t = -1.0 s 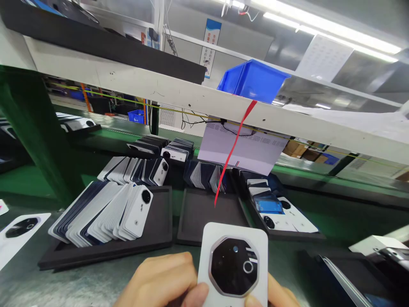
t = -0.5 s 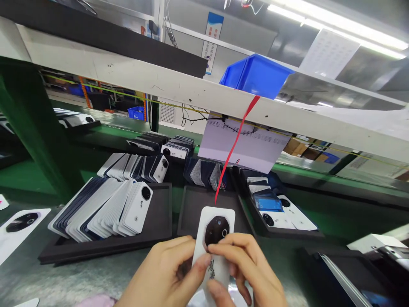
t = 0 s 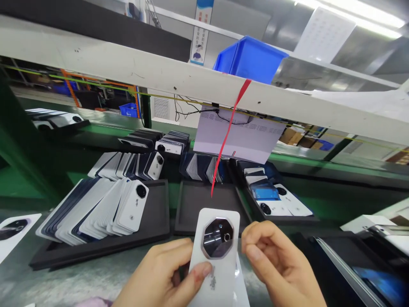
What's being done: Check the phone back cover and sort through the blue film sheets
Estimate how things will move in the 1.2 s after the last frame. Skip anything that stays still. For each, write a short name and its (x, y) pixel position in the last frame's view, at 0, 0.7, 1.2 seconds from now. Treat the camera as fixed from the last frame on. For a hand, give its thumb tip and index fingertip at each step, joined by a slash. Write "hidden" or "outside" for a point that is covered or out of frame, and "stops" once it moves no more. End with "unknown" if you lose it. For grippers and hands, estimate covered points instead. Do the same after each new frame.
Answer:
left hand: (208, 262)/(208, 279) (215, 280)/(212, 288) (210, 277)/(209, 286)
right hand: (244, 241)/(245, 255) (230, 229)/(234, 244) (228, 229)/(231, 241)

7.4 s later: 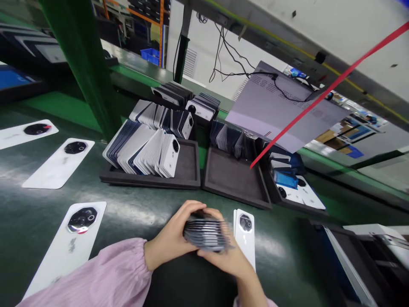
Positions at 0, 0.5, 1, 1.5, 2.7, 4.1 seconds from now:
stack of blue film-lined covers: (206, 233) (209, 232) (211, 243) (209, 245) (194, 228) (202, 226)
left hand: (209, 237)/(208, 209) (208, 236)/(210, 210) (203, 238)/(207, 206) (204, 237)/(208, 225) (197, 207)/(199, 204) (199, 223)/(198, 229)
right hand: (201, 244)/(203, 211) (222, 218)/(216, 218) (231, 216)/(219, 217) (230, 193)/(227, 197) (260, 195)/(267, 190) (195, 248)/(201, 216)

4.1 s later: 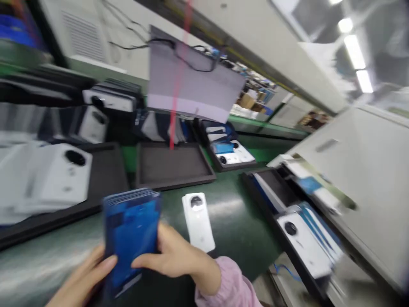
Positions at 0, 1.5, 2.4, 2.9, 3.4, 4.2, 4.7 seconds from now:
stack of blue film-lined covers: (131, 241) (121, 239) (124, 235) (114, 235) (112, 239) (123, 238) (128, 233)
left hand: (122, 243)/(132, 246) (113, 234)/(125, 238) (110, 250)/(126, 227) (111, 240)/(119, 227) (103, 237)/(120, 221) (114, 236)/(118, 226) (103, 237)/(125, 223)
right hand: (121, 276)/(127, 231) (154, 228)/(135, 224) (151, 233)/(148, 226) (173, 210)/(169, 216) (183, 197)/(184, 193) (161, 220)/(157, 220) (163, 214)/(163, 208)

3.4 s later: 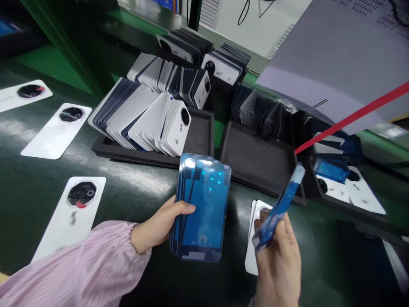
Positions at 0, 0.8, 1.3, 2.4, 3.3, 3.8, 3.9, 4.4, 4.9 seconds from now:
stack of blue film-lined covers: (201, 208) (206, 212) (209, 209) (210, 211) stops
left hand: (200, 205)/(206, 194) (208, 211)/(208, 199) (200, 205)/(211, 199) (207, 209)/(208, 196) (194, 202)/(203, 200) (194, 201)/(206, 196) (195, 198)/(204, 198) (193, 195)/(204, 200) (189, 190)/(203, 196)
right hand: (276, 214)/(274, 206) (242, 220)/(233, 213) (244, 214)/(241, 205) (246, 221)/(243, 210) (245, 218)/(243, 208) (237, 218)/(234, 214) (256, 215)/(252, 214) (242, 216)/(242, 207) (240, 215)/(237, 210)

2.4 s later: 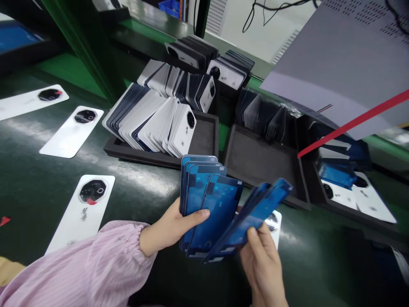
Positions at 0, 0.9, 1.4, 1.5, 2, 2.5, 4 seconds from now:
stack of blue film-lined covers: (214, 211) (219, 211) (218, 213) (215, 211) (218, 212) (217, 211) (232, 215)
left hand: (211, 209)/(212, 197) (200, 202)/(207, 201) (200, 201)/(211, 197) (201, 199)/(208, 199) (198, 196)/(208, 201) (194, 190)/(207, 197) (213, 220)/(210, 216)
right hand: (250, 223)/(247, 212) (249, 220)/(246, 210) (240, 220)/(238, 216) (259, 217)/(255, 217) (246, 218)/(245, 209) (244, 217)/(241, 212) (268, 225)/(268, 213)

